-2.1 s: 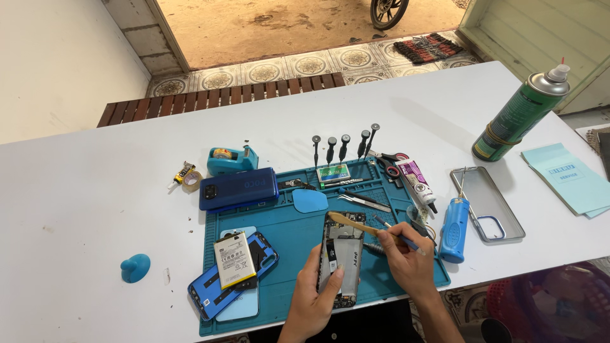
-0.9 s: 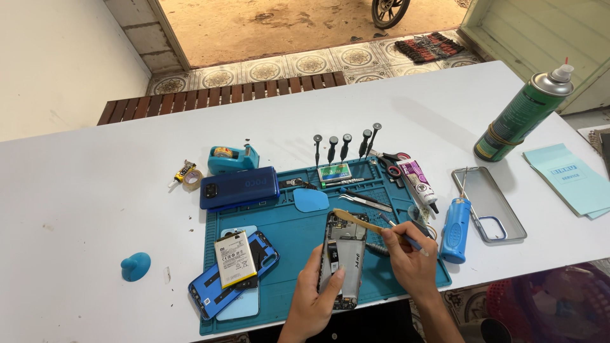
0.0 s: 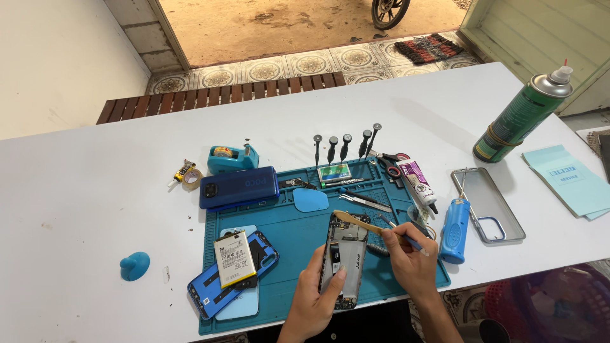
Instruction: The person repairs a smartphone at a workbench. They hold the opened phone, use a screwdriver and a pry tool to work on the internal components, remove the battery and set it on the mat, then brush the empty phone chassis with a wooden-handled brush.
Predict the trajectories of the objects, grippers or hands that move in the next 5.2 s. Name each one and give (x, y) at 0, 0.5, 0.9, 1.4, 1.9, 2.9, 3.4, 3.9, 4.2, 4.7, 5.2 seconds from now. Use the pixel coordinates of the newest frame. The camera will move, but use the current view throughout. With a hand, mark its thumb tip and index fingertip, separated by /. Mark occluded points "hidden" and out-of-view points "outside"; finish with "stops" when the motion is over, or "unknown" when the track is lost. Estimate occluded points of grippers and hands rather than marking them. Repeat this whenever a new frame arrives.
opened smartphone chassis: (344, 260) (340, 258) (335, 256) (345, 262) (337, 257) (337, 257) (321, 250) (316, 247) (341, 259) (337, 257) (332, 254)
wooden-handled brush: (370, 228) (361, 234) (356, 240) (374, 221) (368, 226) (369, 227) (369, 226) (360, 234) (368, 227) (366, 229) (359, 237)
thin blue-handled pry tool: (403, 235) (396, 238) (389, 238) (409, 235) (402, 235) (403, 235) (401, 234) (395, 236) (401, 236) (399, 236) (393, 238)
left hand: (344, 270)/(342, 247) (340, 267)/(337, 243) (335, 264)/(333, 242) (344, 271)/(343, 249) (336, 266)/(335, 244) (336, 268)/(336, 246) (323, 260)/(319, 239) (317, 256)/(311, 236) (340, 269)/(338, 247) (338, 267)/(335, 245) (335, 264)/(332, 243)
right hand: (385, 230)/(387, 239) (374, 236)/(379, 247) (369, 240)/(374, 249) (389, 228)/(388, 236) (382, 230)/(384, 240) (383, 230)/(385, 241) (384, 228)/(385, 239) (374, 234)/(379, 245) (381, 230)/(384, 242) (379, 231)/(382, 242) (373, 236)/(377, 247)

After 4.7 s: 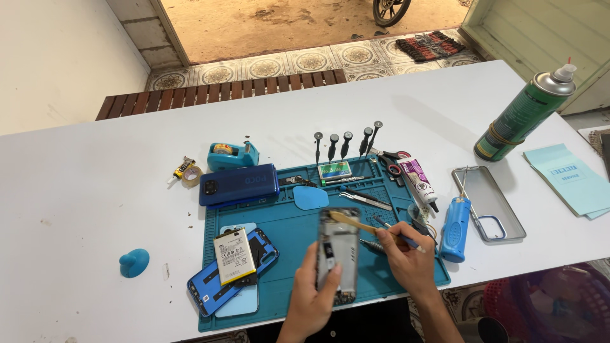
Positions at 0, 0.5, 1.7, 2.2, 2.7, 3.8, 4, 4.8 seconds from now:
opened smartphone chassis: (337, 255) (332, 252) (323, 250) (320, 250) (339, 258) (342, 257) (329, 251) (328, 251)
left hand: (338, 265)/(336, 243) (335, 262)/(332, 242) (324, 260)/(320, 239) (321, 259)/(317, 239) (340, 267)/(338, 244) (341, 265)/(338, 242) (330, 258)/(330, 240) (328, 258)/(328, 239)

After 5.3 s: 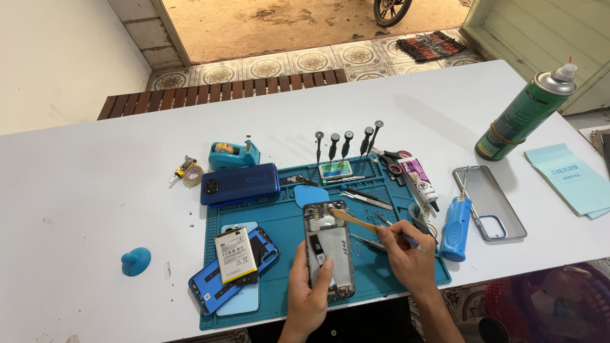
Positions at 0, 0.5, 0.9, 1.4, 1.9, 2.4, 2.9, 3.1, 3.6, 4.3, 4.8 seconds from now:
opened smartphone chassis: (329, 251) (336, 255) (332, 254) (330, 254) (328, 254) (323, 252) (342, 259) (318, 248) (329, 252) (322, 252) (338, 254)
left hand: (329, 259)/(326, 238) (340, 265)/(335, 243) (338, 267)/(331, 241) (335, 266)/(328, 239) (331, 266)/(326, 240) (328, 263)/(320, 239) (348, 273)/(343, 248) (325, 258)/(318, 237) (335, 263)/(329, 241) (328, 262)/(322, 241) (340, 265)/(336, 241)

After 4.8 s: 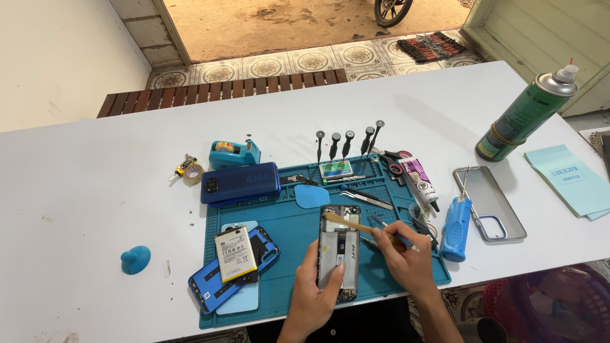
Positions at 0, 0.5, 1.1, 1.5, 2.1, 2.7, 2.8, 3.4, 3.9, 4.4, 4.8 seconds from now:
wooden-handled brush: (362, 229) (356, 235) (356, 233) (366, 222) (368, 222) (371, 221) (371, 221) (373, 221) (371, 222) (365, 230) (362, 236)
left hand: (341, 265)/(337, 240) (336, 262)/(330, 239) (337, 264)/(331, 239) (336, 266)/(326, 237) (340, 270)/(332, 242) (340, 271)/(333, 241) (341, 271)/(335, 242) (337, 268)/(330, 241) (340, 268)/(333, 243) (351, 275)/(344, 245) (354, 279)/(346, 246)
right hand: (376, 232)/(379, 241) (371, 236)/(375, 243) (370, 236)/(374, 243) (378, 226)/(380, 237) (382, 227)/(382, 236) (383, 226)/(384, 234) (384, 225)/(385, 234) (387, 225)/(388, 233) (385, 227)/(387, 235) (378, 232)/(383, 241) (375, 236)/(380, 244)

